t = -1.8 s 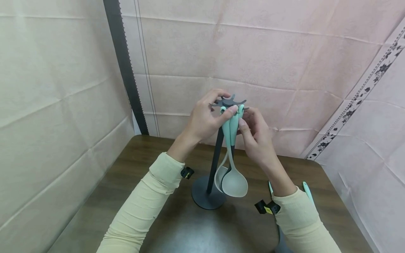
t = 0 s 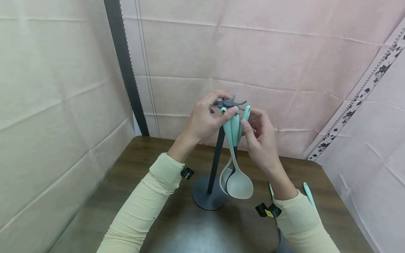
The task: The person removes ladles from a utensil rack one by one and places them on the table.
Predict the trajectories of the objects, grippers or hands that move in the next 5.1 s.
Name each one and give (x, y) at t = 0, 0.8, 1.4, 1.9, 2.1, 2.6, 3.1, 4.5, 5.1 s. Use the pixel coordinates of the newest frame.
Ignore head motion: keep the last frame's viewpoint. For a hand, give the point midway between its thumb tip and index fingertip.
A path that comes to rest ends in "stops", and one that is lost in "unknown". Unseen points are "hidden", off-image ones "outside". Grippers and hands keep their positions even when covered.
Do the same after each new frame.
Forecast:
white ladle with mint handle: (234, 153) (238, 152) (240, 151) (248, 157) (250, 158) (253, 159) (256, 163) (259, 180) (259, 189)
white ladle with mint handle: (232, 153) (231, 152) (231, 149) (225, 151) stops
right hand: (242, 117) (248, 120) (249, 121) (253, 127) (255, 126) (258, 127) (262, 128) (261, 140) (259, 147)

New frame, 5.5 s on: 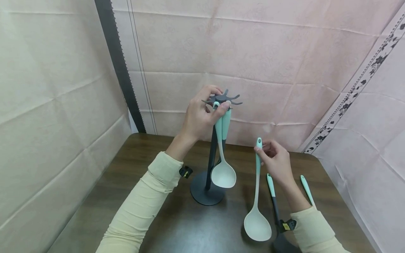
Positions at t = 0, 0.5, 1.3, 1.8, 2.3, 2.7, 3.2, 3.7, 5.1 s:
white ladle with mint handle: (257, 189) (257, 193) (257, 196) (257, 200) (257, 203) (256, 205) (255, 207) (255, 209) (255, 211)
right hand: (255, 146) (254, 151) (253, 155) (253, 159) (253, 163) (252, 167) (250, 171) (249, 175) (248, 179)

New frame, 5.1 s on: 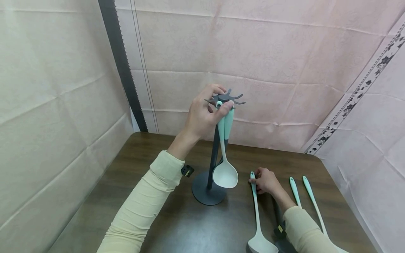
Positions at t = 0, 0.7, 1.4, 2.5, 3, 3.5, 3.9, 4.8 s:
left hand: (226, 101) (226, 101) (226, 101) (222, 97) (222, 99) (212, 86) (214, 85) (222, 92)
right hand: (250, 179) (249, 169) unknown

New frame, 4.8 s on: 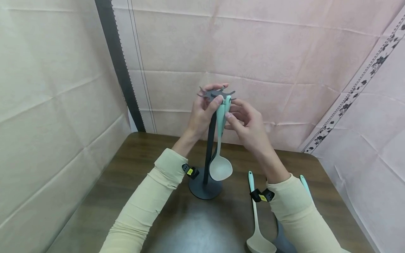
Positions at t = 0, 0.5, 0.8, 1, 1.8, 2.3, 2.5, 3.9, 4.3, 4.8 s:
dark ladle with mint handle: (221, 141) (224, 141) (224, 141) (226, 141) (228, 142) (228, 143) (228, 143) (228, 148) (231, 149) (236, 150)
right hand: (224, 108) (224, 111) (225, 111) (226, 110) (229, 111) (229, 111) (230, 111) (234, 117) (235, 119) (240, 118)

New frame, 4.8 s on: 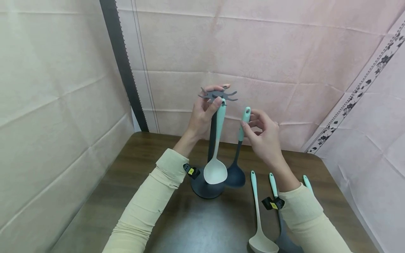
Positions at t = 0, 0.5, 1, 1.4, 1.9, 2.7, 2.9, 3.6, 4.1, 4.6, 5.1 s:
dark ladle with mint handle: (239, 149) (239, 154) (243, 164) (239, 175) (238, 183) (239, 192) (239, 194) (238, 197) (238, 200) (237, 202) (236, 204)
right hand: (242, 118) (244, 120) (246, 127) (241, 136) (239, 143) (239, 153) (238, 154) (239, 158) (239, 162) (237, 164) (236, 169)

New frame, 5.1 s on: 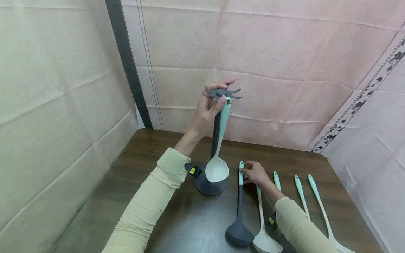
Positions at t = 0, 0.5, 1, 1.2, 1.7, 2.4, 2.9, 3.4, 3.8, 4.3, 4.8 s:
dark grey utensil rack: (215, 141) (215, 141) (215, 141) (215, 141) (215, 141) (215, 141) (215, 142) (215, 141) (209, 142) (205, 142) (205, 143)
right hand: (240, 167) (239, 169) (238, 170) (238, 170) (238, 171) (240, 155) (252, 148) (255, 143) (250, 136) (234, 125) (224, 112)

